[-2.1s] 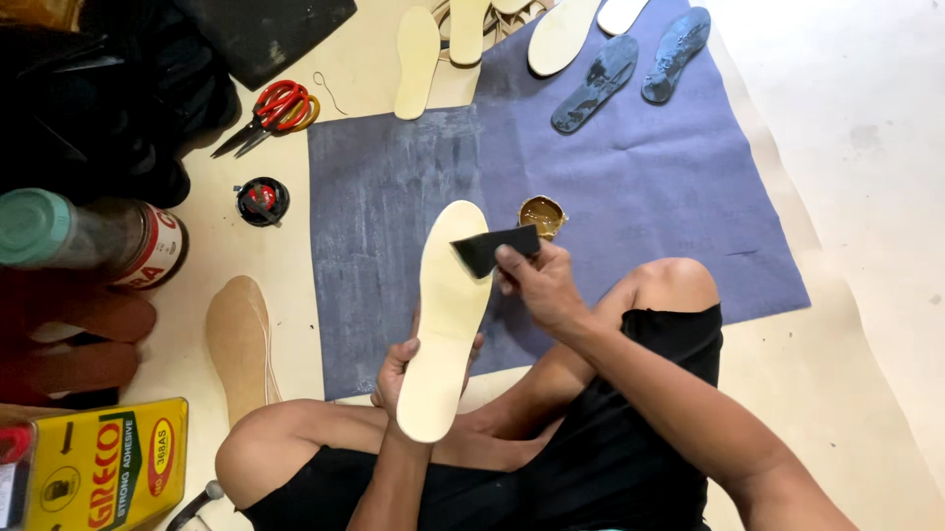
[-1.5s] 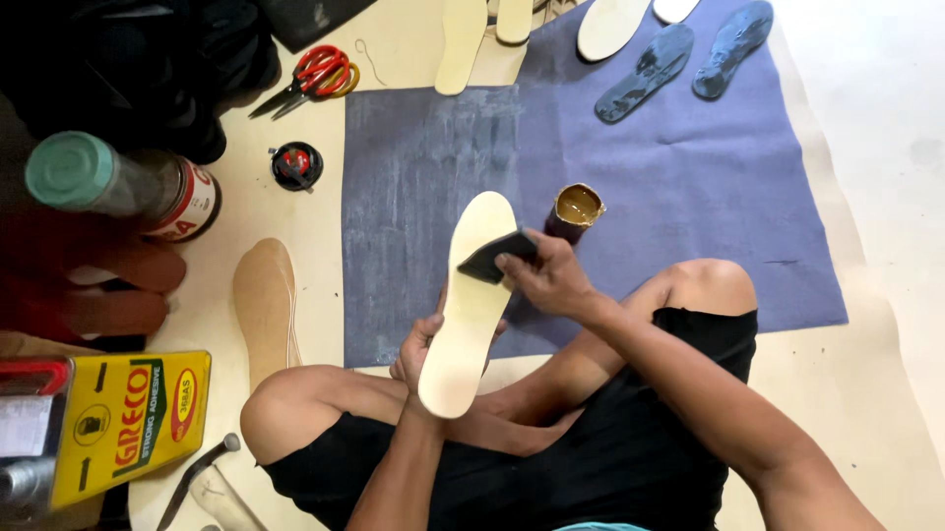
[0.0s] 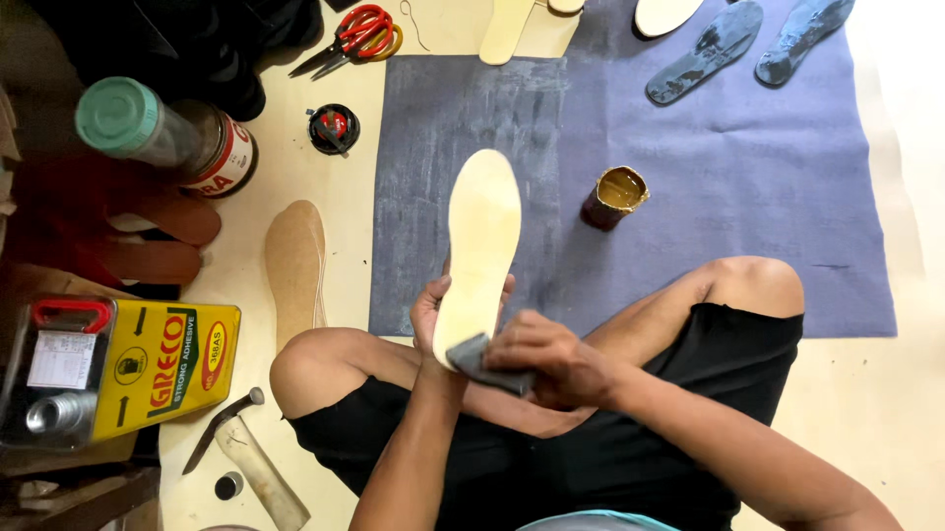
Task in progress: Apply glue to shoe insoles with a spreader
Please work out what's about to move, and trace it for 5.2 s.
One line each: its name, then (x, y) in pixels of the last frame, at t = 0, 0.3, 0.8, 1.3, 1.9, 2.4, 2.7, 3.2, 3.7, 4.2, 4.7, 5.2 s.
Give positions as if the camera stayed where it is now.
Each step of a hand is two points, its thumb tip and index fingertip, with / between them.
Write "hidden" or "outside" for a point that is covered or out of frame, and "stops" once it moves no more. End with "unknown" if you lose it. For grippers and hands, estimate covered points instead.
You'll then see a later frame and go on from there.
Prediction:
black glue spreader: (487, 364) (499, 338) (530, 336) (540, 369) (533, 324) (652, 188) (566, 237) (488, 386) (530, 370) (673, 203) (702, 198) (695, 202)
cream insole: (478, 260) (483, 256) (499, 278) (480, 260) (496, 258) (507, 276) (517, 290) (487, 268) (479, 252) (515, 279) (592, 119) (624, 35)
left hand: (447, 271)/(471, 242) (450, 269)/(470, 231) (467, 301)/(468, 245) (458, 302)/(448, 247) (476, 303)/(461, 246) (487, 309)/(478, 252) (491, 314)/(497, 256) (462, 289)/(459, 247) (462, 286)/(458, 237) (488, 301)/(498, 273) (555, 120)/(587, 106) (432, 162)/(453, 170)
right hand: (515, 411)/(478, 366) (520, 354)/(501, 342) (579, 358)/(529, 337) (550, 352)/(541, 377) (530, 317)/(536, 320) (655, 187)/(661, 215) (567, 246)/(566, 229) (497, 390)/(475, 387) (536, 376)/(533, 377) (675, 201)/(681, 228) (710, 196)/(704, 211) (699, 200)/(696, 214)

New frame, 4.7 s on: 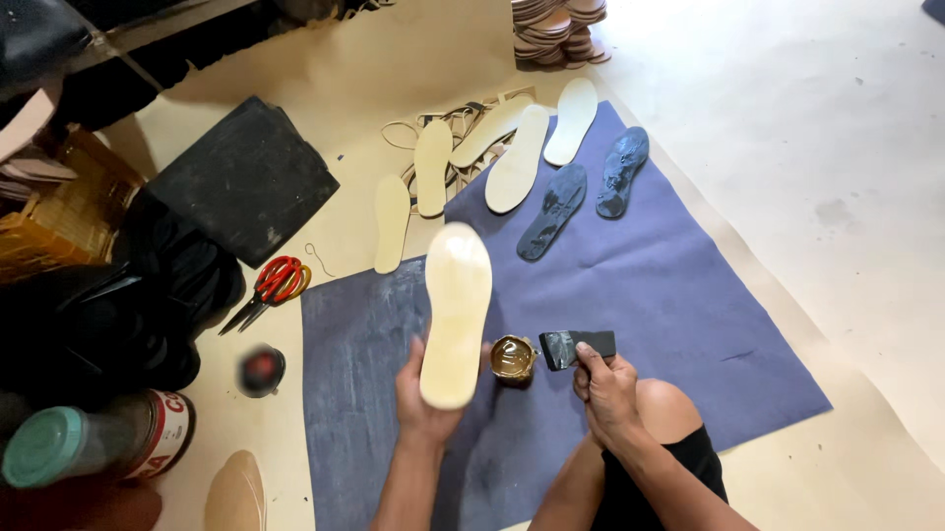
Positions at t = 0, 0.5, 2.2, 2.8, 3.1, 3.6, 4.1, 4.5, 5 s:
black glue spreader: (576, 348) (576, 350) (522, 352) (495, 416) outside (450, 403) outside (464, 391) (451, 469)
cream insole: (455, 316) (474, 230) stops
cream insole: (235, 499) (235, 499) outside (401, 514) (426, 515) outside (426, 514) outside (433, 506)
left hand: (415, 335)/(443, 310) (339, 384)/(363, 382) outside (352, 521)/(381, 479) (353, 506)/(418, 460) (382, 524)/(436, 491) (383, 527)/(427, 478) outside/(432, 482) (394, 517)/(429, 475)
right hand: (581, 345)/(583, 359) (578, 347)/(581, 360) (526, 349)/(525, 344) (491, 413)/(494, 420) outside (458, 405)/(463, 417) outside (466, 388)/(484, 409) (451, 471)/(454, 474)

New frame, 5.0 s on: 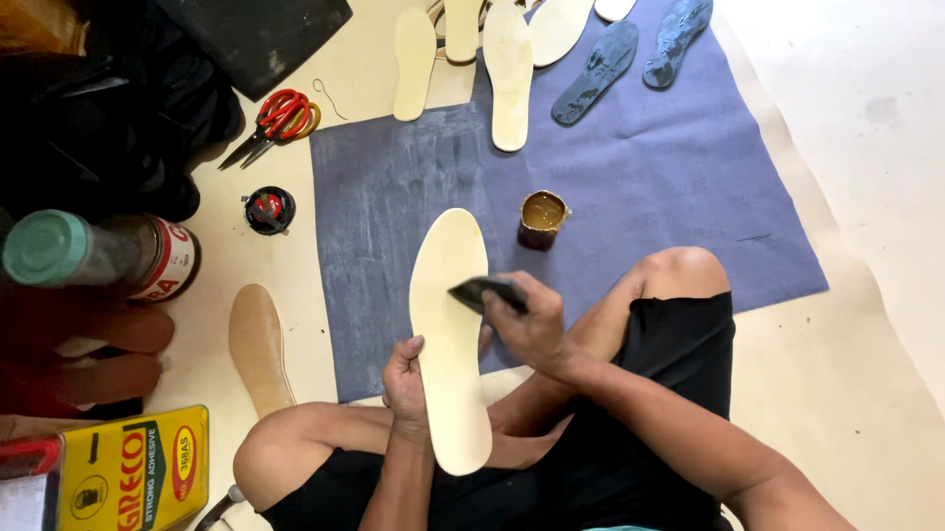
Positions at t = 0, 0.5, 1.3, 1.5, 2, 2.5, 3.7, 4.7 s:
black glue spreader: (487, 294) (506, 274) (486, 278) (495, 297) (459, 317) (444, 351) (461, 423) (542, 240)
cream insole: (450, 341) (445, 337) (460, 343) (444, 341) (457, 345) (454, 311) (420, 306) (424, 304)
left hand: (421, 339)/(451, 310) (416, 334)/(443, 311) (422, 333)/(456, 312) (406, 335)/(443, 310) (385, 327)/(444, 303) (367, 338)/(422, 291) (394, 328)/(397, 289) (404, 353)/(391, 292)
right hand: (487, 295)/(489, 298) (504, 282)/(506, 281) (491, 278)/(499, 291) (494, 291)/(502, 299) (457, 314)/(461, 320) (446, 356)/(433, 350) (477, 421)/(456, 417) (545, 234)/(554, 256)

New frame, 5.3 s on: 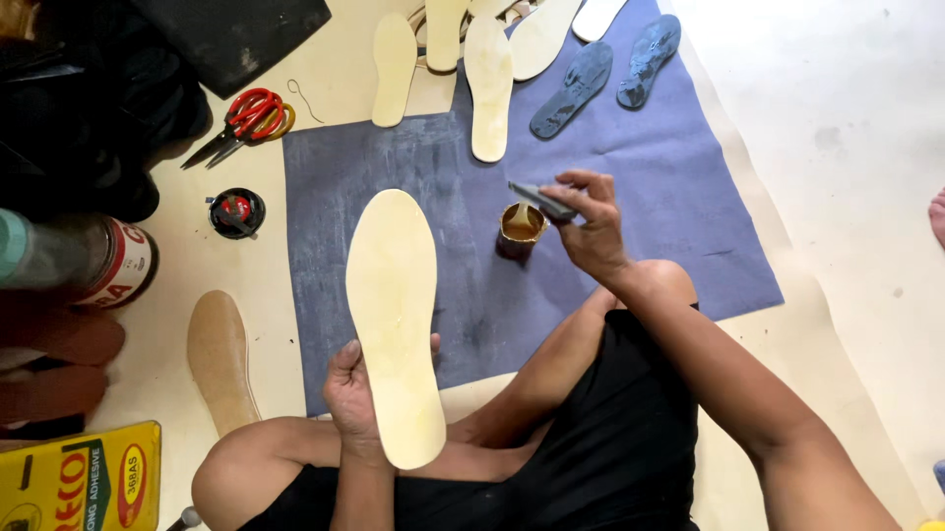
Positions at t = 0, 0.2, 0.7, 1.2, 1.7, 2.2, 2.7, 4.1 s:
black glue spreader: (540, 201) (549, 240) (455, 276) (480, 271) (511, 197) (484, 257) (457, 276) (443, 398)
cream insole: (396, 327) (404, 340) (421, 342) (426, 344) (441, 351) (442, 358) (441, 352) (391, 300)
left hand: (359, 341)/(389, 311) (370, 340)/(406, 309) (393, 340)/(429, 317) (396, 342)/(429, 321) (409, 345)/(447, 328) (409, 349)/(444, 333) (408, 337)/(438, 312) (368, 333)/(377, 292)
right hand: (551, 205)/(543, 191) (554, 249)/(548, 238) (458, 277)/(458, 279) (482, 267)/(489, 276) (509, 203)/(520, 214) (486, 258)/(488, 262) (460, 283)/(452, 268) (444, 397)/(442, 404)

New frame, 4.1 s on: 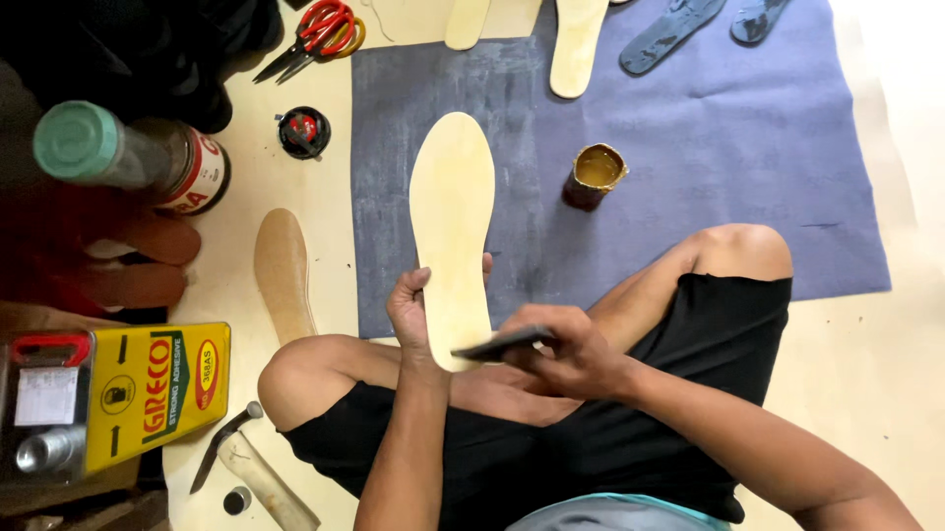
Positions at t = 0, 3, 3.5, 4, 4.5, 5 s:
black glue spreader: (502, 345) hidden hidden hidden (611, 162) (621, 177)
cream insole: (453, 242) hidden outside stops
cream insole: (283, 277) (283, 277) (283, 277) (260, 286) (157, 301) (343, 321)

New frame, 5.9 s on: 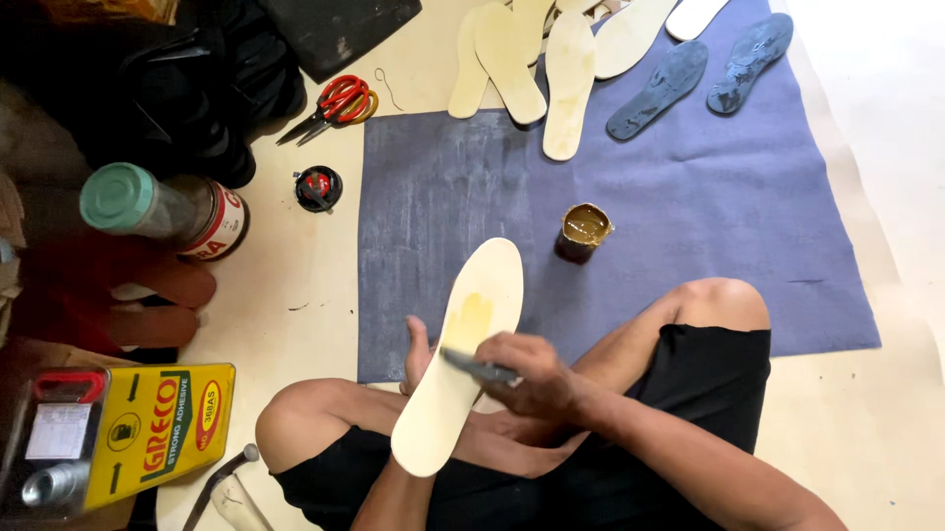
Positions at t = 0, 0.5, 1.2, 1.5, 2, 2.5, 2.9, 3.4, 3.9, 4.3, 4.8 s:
black glue spreader: (478, 367) (529, 245) (523, 258) (546, 248) (529, 252) (534, 294) (516, 307) (510, 277) (502, 362) (496, 303) (489, 334)
cream insole: (461, 355) (467, 371) (469, 366) (466, 358) (479, 358) (474, 349) (476, 345) (467, 347) (458, 331) (453, 332) (447, 314)
left hand: (440, 331)/(480, 314) (448, 340)/(492, 340) (442, 345)/(491, 325) (434, 343)/(480, 315) (445, 342)/(487, 320) (437, 336)/(457, 307) (438, 333)/(449, 296) (442, 329)/(445, 293) (427, 315)/(435, 283) (418, 320)/(438, 281) (435, 335)/(444, 287)
right hand: (479, 365)/(474, 355) (535, 243)/(541, 260) (528, 256)/(542, 275) (542, 253)/(553, 273) (531, 251)/(539, 268) (536, 293)/(537, 290) (521, 303)/(535, 319) (508, 280)/(514, 286) (500, 357)/(496, 358) (495, 297)/(497, 303) (490, 328)/(484, 331)

